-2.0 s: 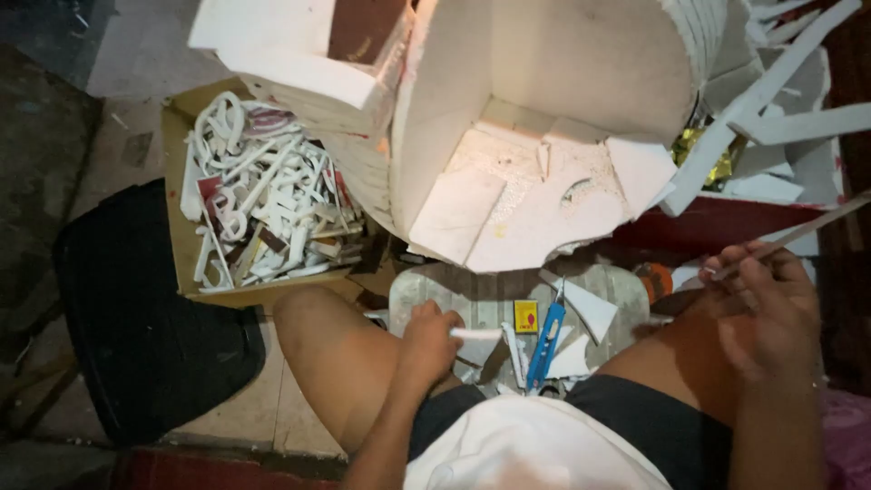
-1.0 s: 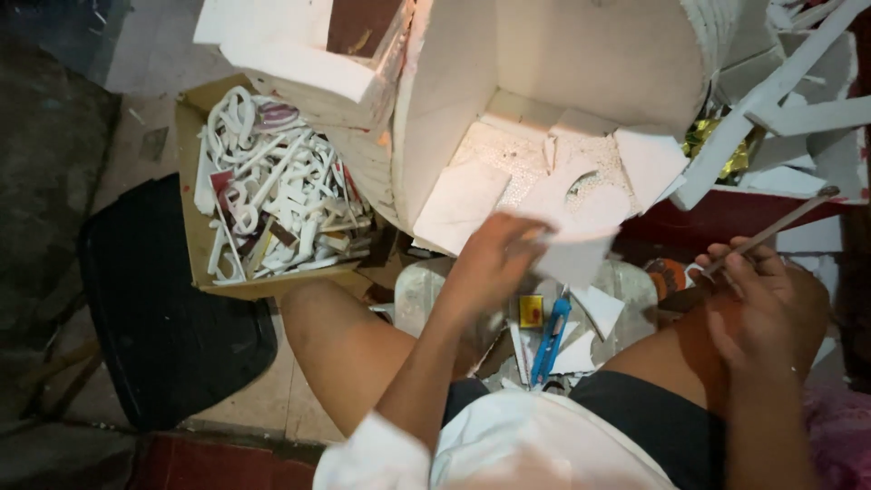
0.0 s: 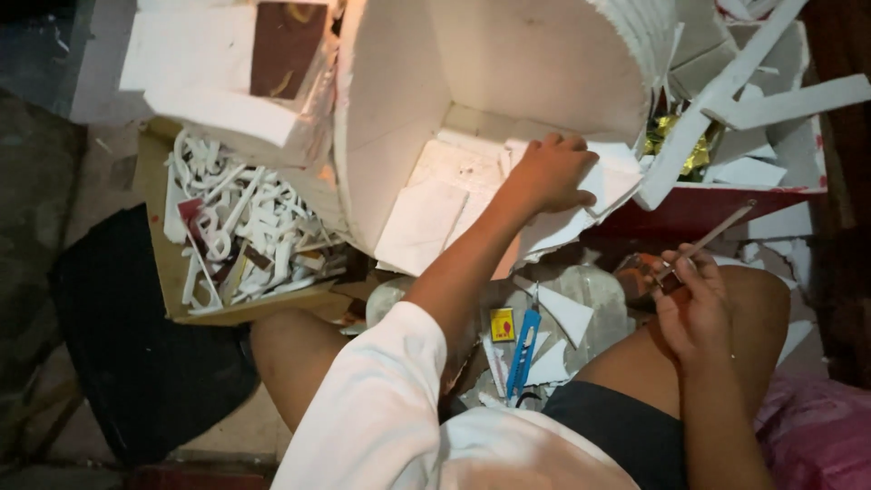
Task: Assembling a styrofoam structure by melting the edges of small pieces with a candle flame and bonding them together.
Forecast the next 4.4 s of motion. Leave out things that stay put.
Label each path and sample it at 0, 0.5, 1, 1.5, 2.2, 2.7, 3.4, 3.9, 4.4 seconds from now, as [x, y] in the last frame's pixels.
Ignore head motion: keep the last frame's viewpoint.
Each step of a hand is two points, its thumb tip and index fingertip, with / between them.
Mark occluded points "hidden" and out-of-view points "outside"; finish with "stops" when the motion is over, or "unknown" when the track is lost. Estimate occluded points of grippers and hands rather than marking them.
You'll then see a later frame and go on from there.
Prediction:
thin translucent glue stick: [708, 238] [709, 240] [705, 241] [693, 237] [663, 207] outside outside outside outside
left hand: [587, 201]/[592, 160] [565, 176]/[593, 143] [564, 206]/[604, 183] [587, 234]/[559, 197] [573, 245]/[558, 207] [575, 237]/[557, 206] [580, 241]/[560, 206] stops
right hand: [685, 263]/[687, 250] [685, 264]/[687, 250] [684, 261]/[684, 250] [670, 268]/[676, 253] [686, 246]/[686, 226] outside outside outside outside

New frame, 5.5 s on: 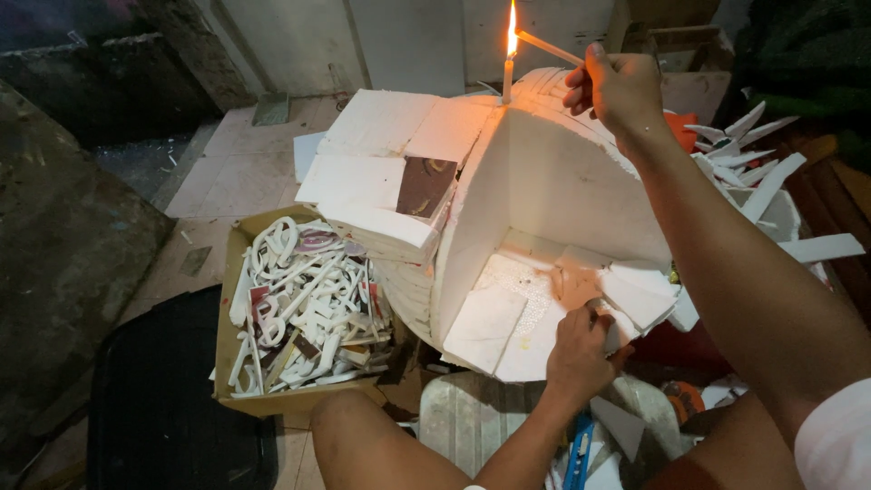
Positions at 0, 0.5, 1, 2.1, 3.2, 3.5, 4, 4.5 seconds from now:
thin translucent glue stick: [551, 49] [551, 48] [557, 45] [704, 222] [698, 338] [671, 345] [667, 348] [657, 347]
right hand: [595, 48]/[571, 86] [593, 49]/[570, 85] [600, 50]/[577, 82] [713, 255]/[728, 244] [736, 356]/[730, 352] [707, 357]/[703, 352] [698, 357]/[694, 352] [673, 347]/[674, 347]

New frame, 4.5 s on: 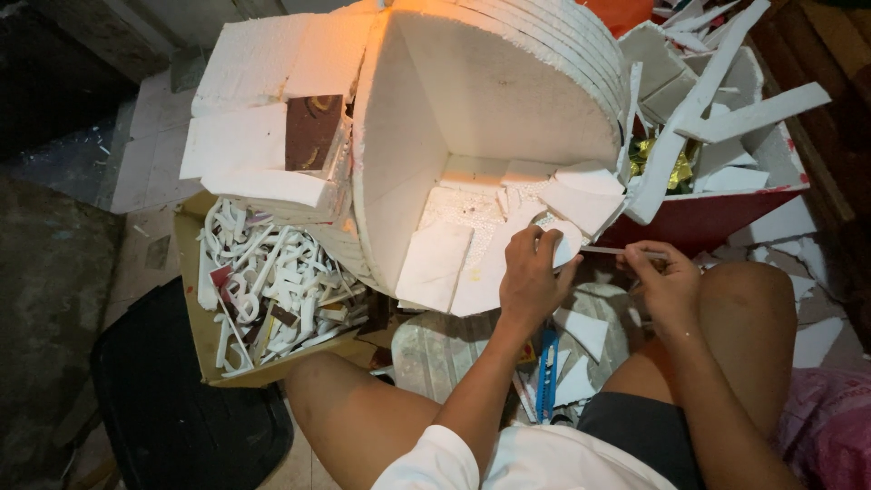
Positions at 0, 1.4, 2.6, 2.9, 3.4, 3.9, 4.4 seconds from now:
thin translucent glue stick: [614, 250] [622, 245] [624, 257] [650, 250] [698, 245] [695, 241] [703, 239]
left hand: [580, 258]/[558, 236] [579, 258]/[558, 237] [576, 259]/[557, 236] [576, 261]/[559, 237] [576, 269]/[565, 242] [568, 284]/[560, 237] [576, 289]/[556, 238]
right hand: [629, 248]/[631, 248] [630, 251]/[625, 238] [645, 271]/[644, 254] [681, 261]/[688, 247] [733, 267]/[740, 252] stops

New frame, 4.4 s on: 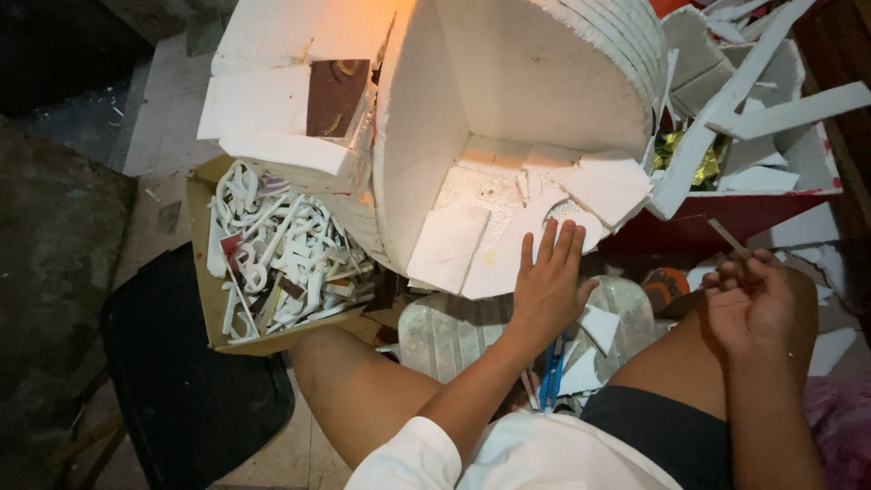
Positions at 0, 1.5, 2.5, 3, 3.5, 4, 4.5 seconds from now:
triangular white foam piece: [607, 188] [622, 193] [473, 316] [493, 360] [488, 355] stops
thin translucent glue stick: [729, 238] [760, 251] hidden hidden hidden hidden hidden
left hand: [594, 282]/[577, 228] [619, 234]/[594, 182] [479, 354]/[472, 302] [498, 388]/[489, 343] [499, 350]/[490, 330] [477, 333]/[475, 325] [465, 330]/[466, 322]
right hand: [753, 266]/[763, 254] [795, 269]/[755, 272] outside/[867, 333] [803, 339]/[796, 326] [512, 345]/[511, 333] [508, 346]/[513, 322] [513, 342]/[516, 324]

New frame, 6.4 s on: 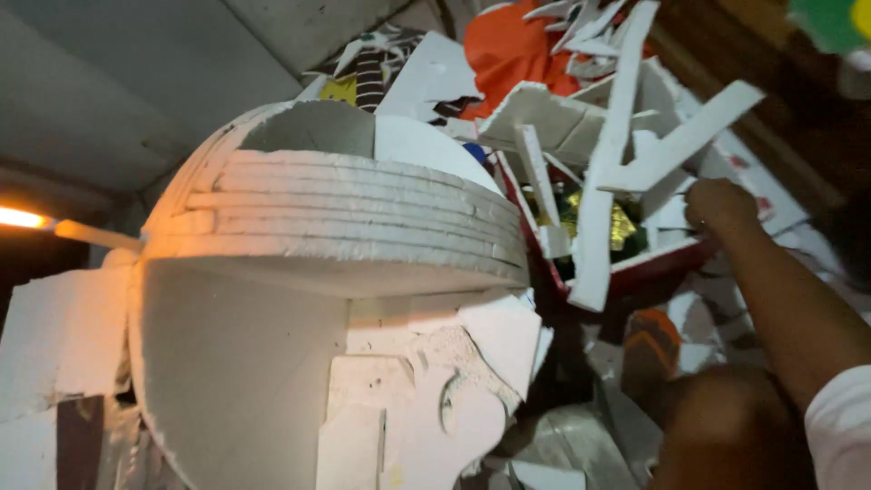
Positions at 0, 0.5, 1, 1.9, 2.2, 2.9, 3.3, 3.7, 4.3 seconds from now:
rectangular white foam slab: [674, 211] [702, 204] [648, 231] [499, 304] [510, 306] [497, 310] [498, 311] [495, 317] [492, 326]
right hand: [702, 219]/[694, 212] [714, 204]/[722, 194] unknown

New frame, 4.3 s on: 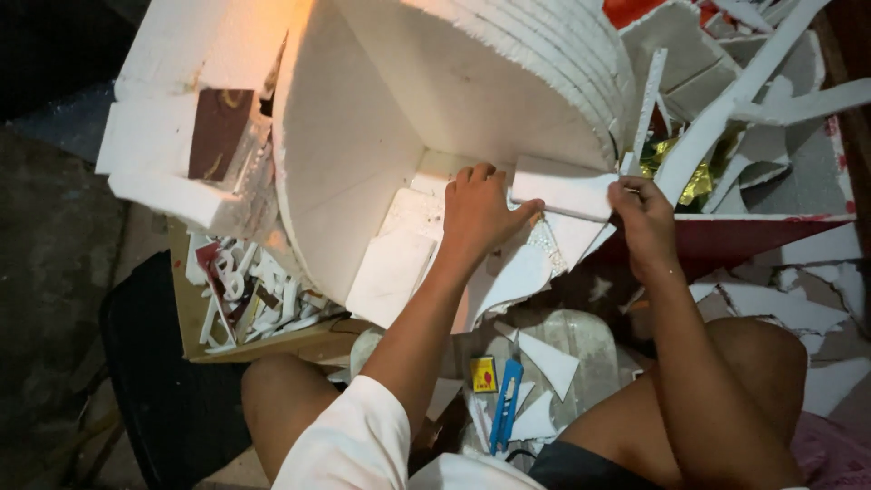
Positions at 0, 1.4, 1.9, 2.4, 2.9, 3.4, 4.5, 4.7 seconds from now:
left hand: [537, 203]/[502, 179] [549, 201]/[516, 180] [544, 202]/[510, 171] [537, 204]/[512, 184] [536, 201]/[514, 182] [526, 195]/[516, 186] [526, 197]/[520, 164] [534, 202]/[553, 174]
right hand: [616, 183]/[617, 182] [614, 185]/[620, 183] [617, 181]/[614, 185] [618, 184]/[614, 188] [614, 186]/[613, 188] [617, 187]/[615, 192] [634, 186]/[627, 193] [694, 185]/[668, 184]

